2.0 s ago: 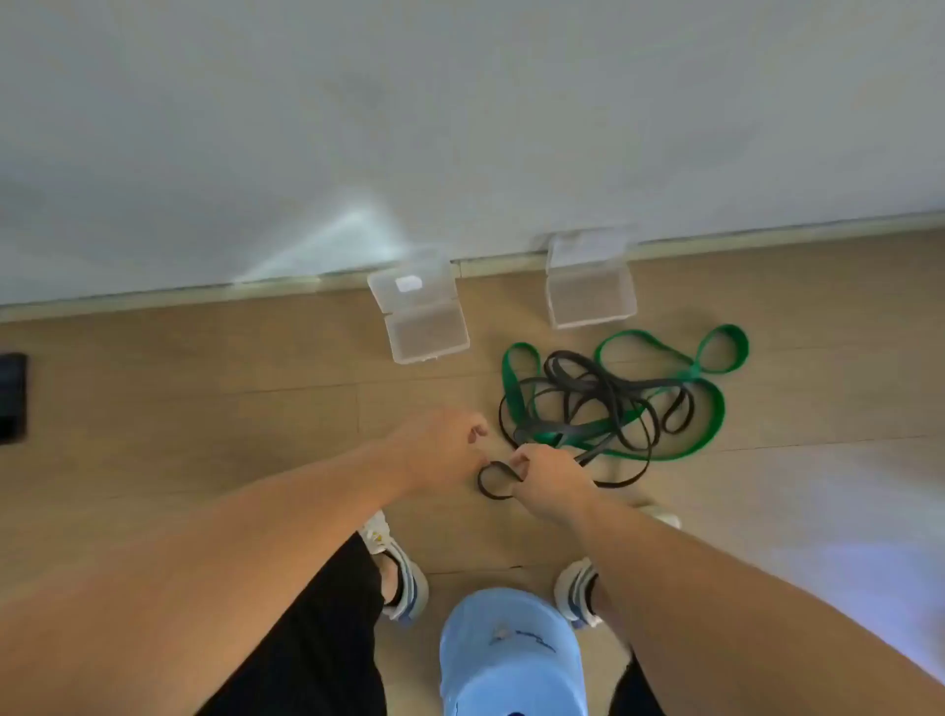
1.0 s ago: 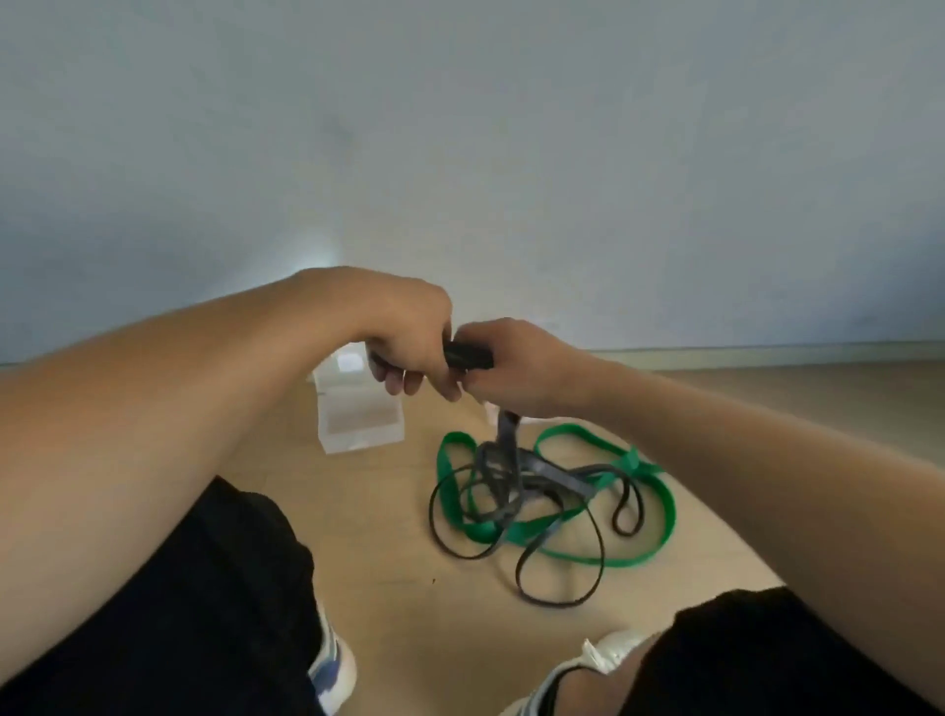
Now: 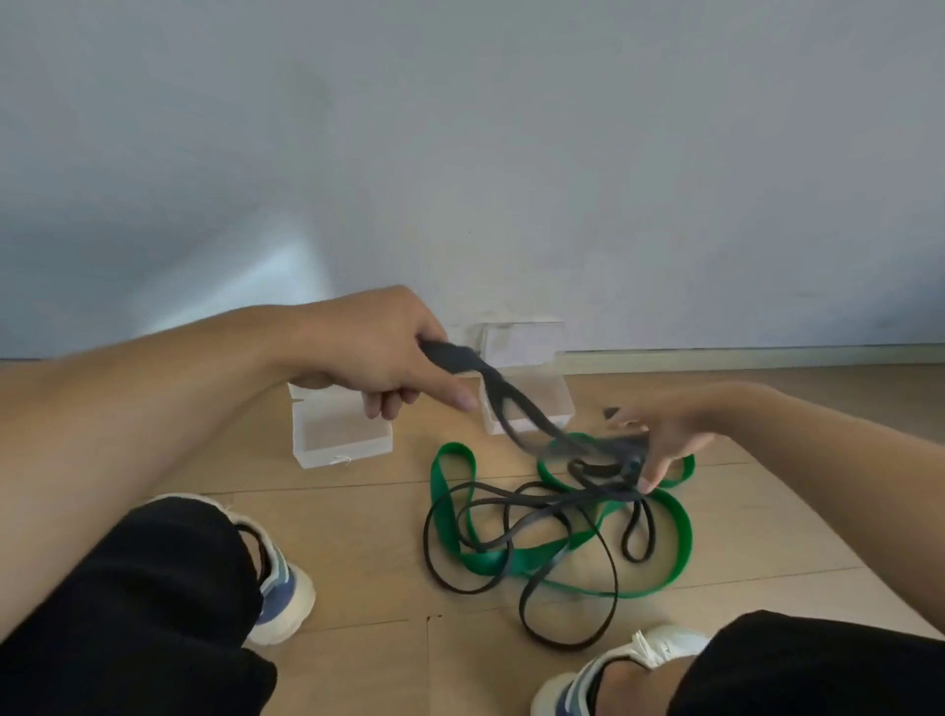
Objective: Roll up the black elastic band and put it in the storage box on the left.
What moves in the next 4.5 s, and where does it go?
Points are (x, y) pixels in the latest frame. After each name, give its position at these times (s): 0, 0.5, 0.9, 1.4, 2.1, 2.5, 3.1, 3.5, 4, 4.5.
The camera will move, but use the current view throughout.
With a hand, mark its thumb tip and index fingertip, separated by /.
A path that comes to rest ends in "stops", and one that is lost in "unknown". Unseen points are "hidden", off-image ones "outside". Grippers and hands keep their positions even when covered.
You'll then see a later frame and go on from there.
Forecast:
wide black elastic band: (532, 421) (480, 375) (507, 369) (493, 380) (485, 334) (488, 321) (506, 355) (519, 355) (514, 343) (515, 345)
left hand: (479, 412)/(439, 398) (506, 292)/(473, 386) (479, 342)/(460, 364) (479, 326)/(466, 358) (488, 295)/(491, 333) (494, 288)/(479, 319) (516, 341)/(504, 359) (507, 332)/(513, 361) (502, 333)/(501, 352) (536, 350)/(518, 367)
right hand: (642, 493)/(622, 434) (469, 404)/(495, 369) (497, 402)/(497, 361) (479, 405)/(486, 341) (482, 347)/(476, 316) (487, 336)/(482, 299) (479, 353)/(478, 309) (491, 351)/(486, 321) (480, 369)/(480, 306) (500, 352)/(490, 326)

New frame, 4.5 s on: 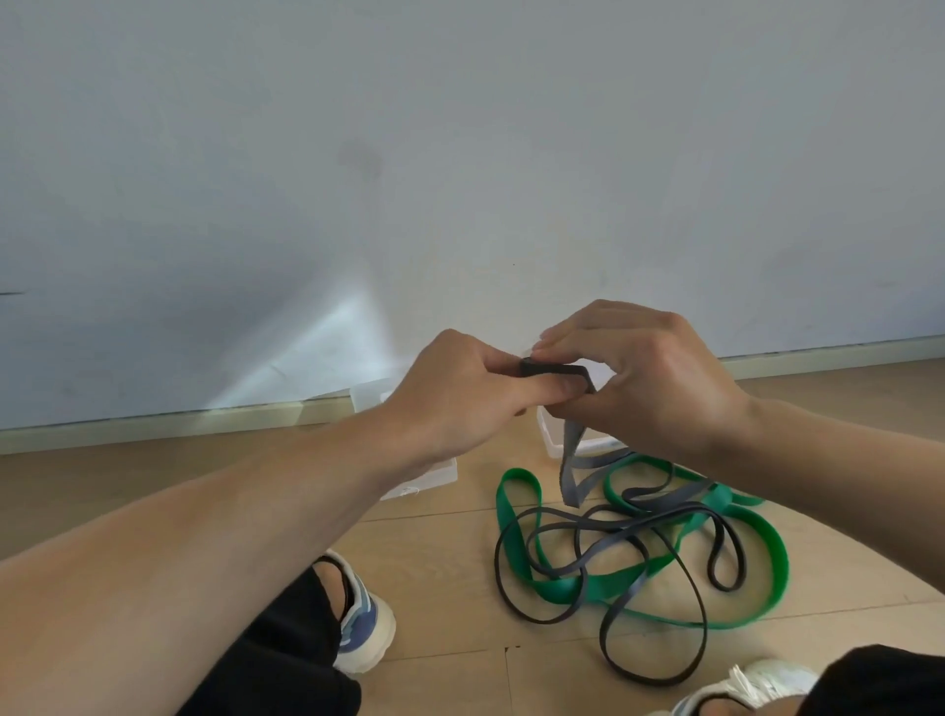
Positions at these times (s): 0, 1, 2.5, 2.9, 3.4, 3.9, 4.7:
wide black elastic band: (564, 373) (572, 368) (538, 359) (574, 378) (553, 363) (525, 352) (558, 374)
left hand: (585, 377)/(569, 394) (574, 362)/(575, 389) (590, 369)/(582, 394) (594, 361)/(590, 405) (569, 344)/(577, 401) (582, 359)/(522, 383) (596, 357)/(567, 406)
right hand: (551, 380)/(539, 357) (532, 385)/(531, 348) (527, 386)/(520, 344) (540, 385)/(537, 353) (530, 393)/(525, 352) (537, 374)/(511, 345) (532, 394)/(530, 316)

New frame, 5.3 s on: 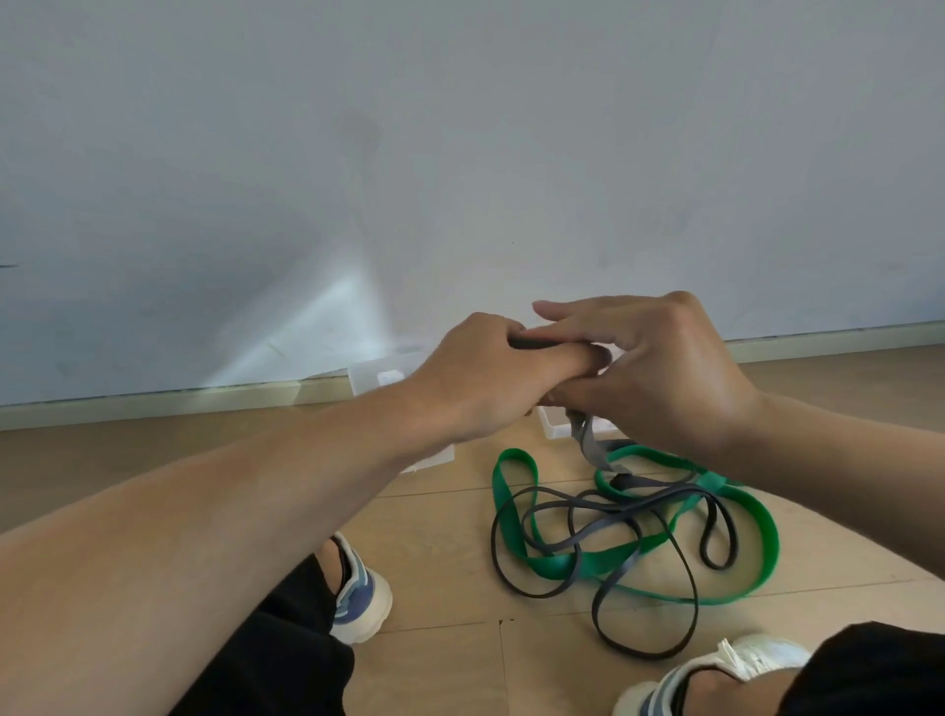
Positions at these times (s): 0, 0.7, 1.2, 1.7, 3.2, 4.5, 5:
wide black elastic band: (549, 344) (558, 323) (552, 334) (593, 324) (554, 308) (570, 314) (578, 276)
left hand: (601, 352)/(561, 392) (626, 337)/(591, 379) (617, 343)/(589, 371) (579, 299)/(580, 357) (544, 266)/(597, 341) (592, 290)/(588, 354) (560, 223)/(629, 308)
right hand: (528, 392)/(518, 332) (543, 355)/(529, 309) (529, 362)/(515, 327) (540, 344)/(526, 304) (535, 358)/(535, 317) (541, 343)/(542, 290) (550, 301)/(562, 233)

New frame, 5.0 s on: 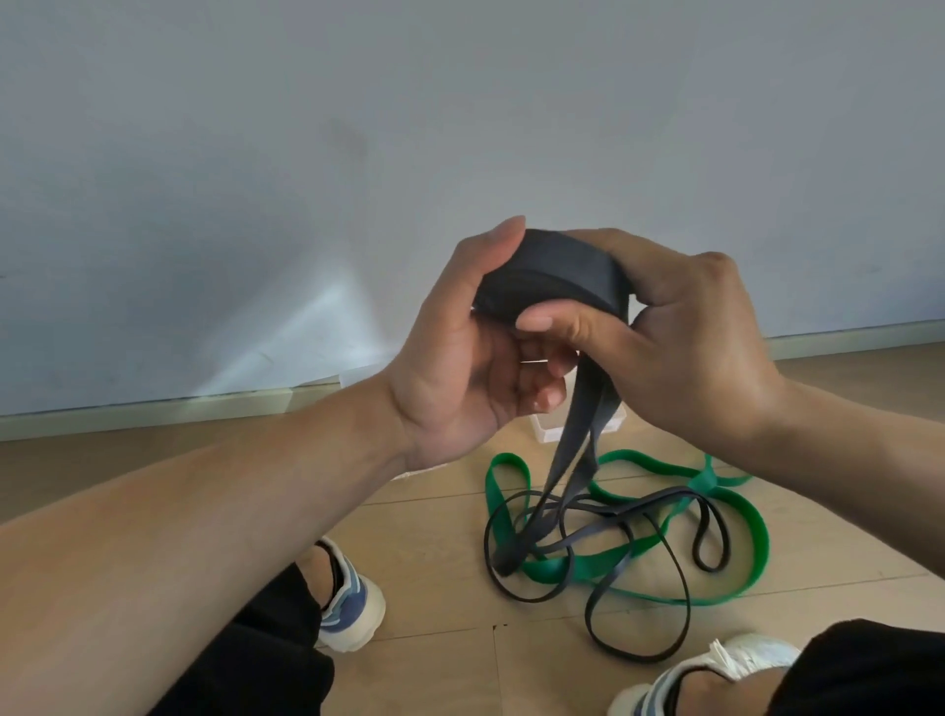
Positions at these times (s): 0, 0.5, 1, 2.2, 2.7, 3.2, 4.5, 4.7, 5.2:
wide black elastic band: (552, 281) (517, 279) (535, 294) (532, 282) (516, 291) (504, 305) (535, 329) (530, 339) (504, 339)
left hand: (534, 230)/(604, 312) (484, 224)/(570, 328) (507, 242)/(536, 342) (485, 223)/(593, 355) (519, 234)/(533, 328) (503, 242)/(523, 345) (604, 348)/(559, 276) (587, 363)/(569, 324) (545, 272)/(517, 287)
right hand: (525, 305)/(535, 240) (549, 291)/(575, 248) (554, 320)/(550, 288) (520, 330)/(527, 282) (534, 349)/(532, 344) (523, 404)/(521, 362) (522, 372)/(563, 382) (510, 388)/(544, 391) (533, 397)/(520, 356)

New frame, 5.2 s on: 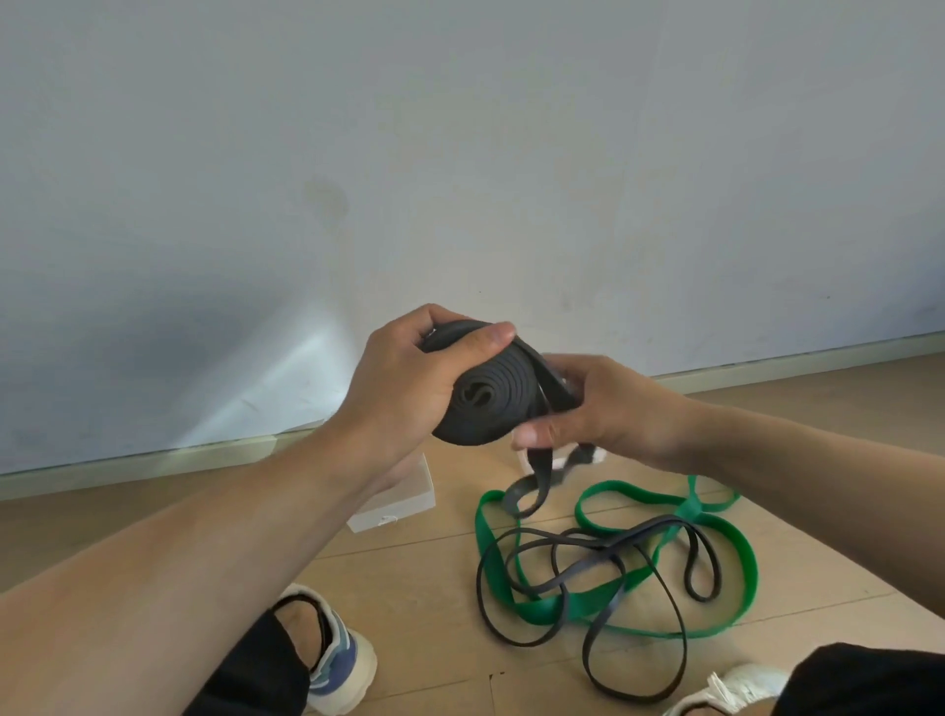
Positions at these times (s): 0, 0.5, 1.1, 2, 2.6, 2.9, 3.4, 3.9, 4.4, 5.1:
wide black elastic band: (484, 387) (346, 333) (413, 365) (456, 372) (489, 407) (500, 383) (500, 424) (490, 398) (449, 425) (470, 375)
left hand: (518, 326)/(494, 338) (340, 271)/(329, 291) (446, 314)/(422, 322) (471, 299)/(460, 322) (516, 417)/(501, 401) (482, 382)/(488, 369) (537, 454)/(513, 406) (476, 390)/(460, 374) (485, 410)/(469, 402) (473, 328)/(475, 330)
right hand: (514, 442)/(501, 401) (577, 432)/(575, 445) (571, 462)/(594, 432) (496, 379)/(516, 369) (510, 428)/(541, 390) (525, 387)/(562, 356) (527, 440)/(541, 412) (524, 408)/(565, 386) (536, 411)/(580, 387) (524, 362)/(562, 346)

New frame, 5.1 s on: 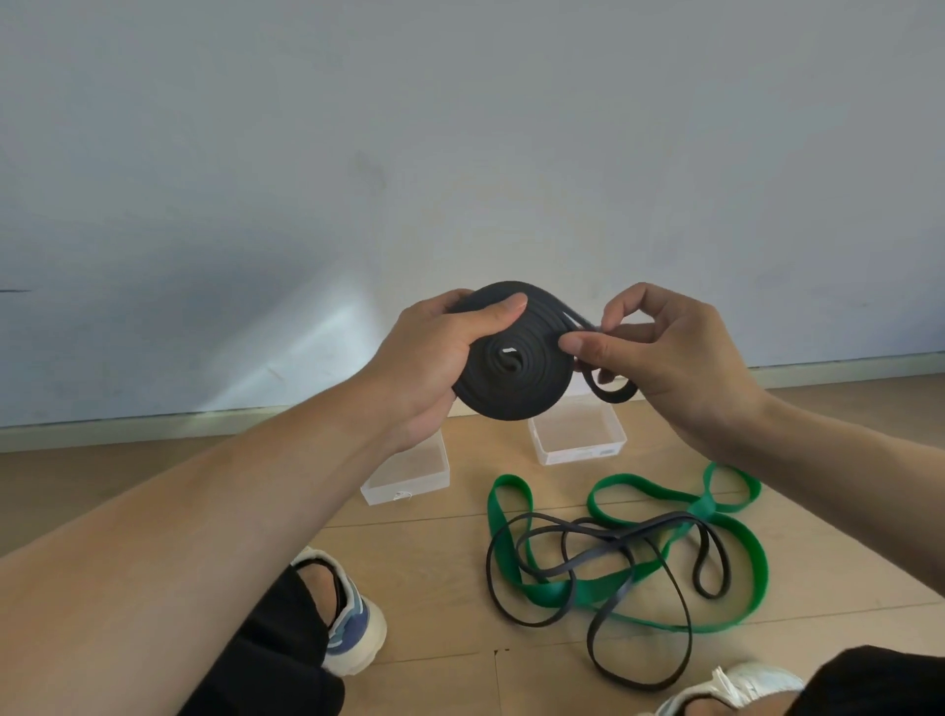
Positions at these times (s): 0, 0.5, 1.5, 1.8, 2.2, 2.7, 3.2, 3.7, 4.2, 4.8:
wide black elastic band: (509, 353) (492, 320) (398, 453) (401, 456) (412, 457) (411, 455) (402, 464) stops
clear plastic box with white label: (408, 468) (408, 468) (408, 468) (408, 468) (377, 398) (375, 401) (379, 410) (384, 410) (384, 411) (386, 400)
left hand: (517, 306)/(515, 310) (467, 278)/(487, 300) (405, 478)/(397, 434) (414, 478)/(397, 439) (426, 463)/(407, 469) (422, 456)/(399, 462) (396, 484)/(402, 473) (405, 486)/(406, 463) (403, 483)/(402, 473) (386, 472)/(396, 452)
right hand: (569, 342)/(605, 329) (530, 333)/(547, 276) (408, 445)/(408, 429) (408, 475)/(411, 437) (408, 480)/(420, 453) (414, 464)/(419, 457) (413, 466)/(415, 452) (421, 465)/(417, 459) (426, 457)/(427, 467) (442, 441)/(433, 447)

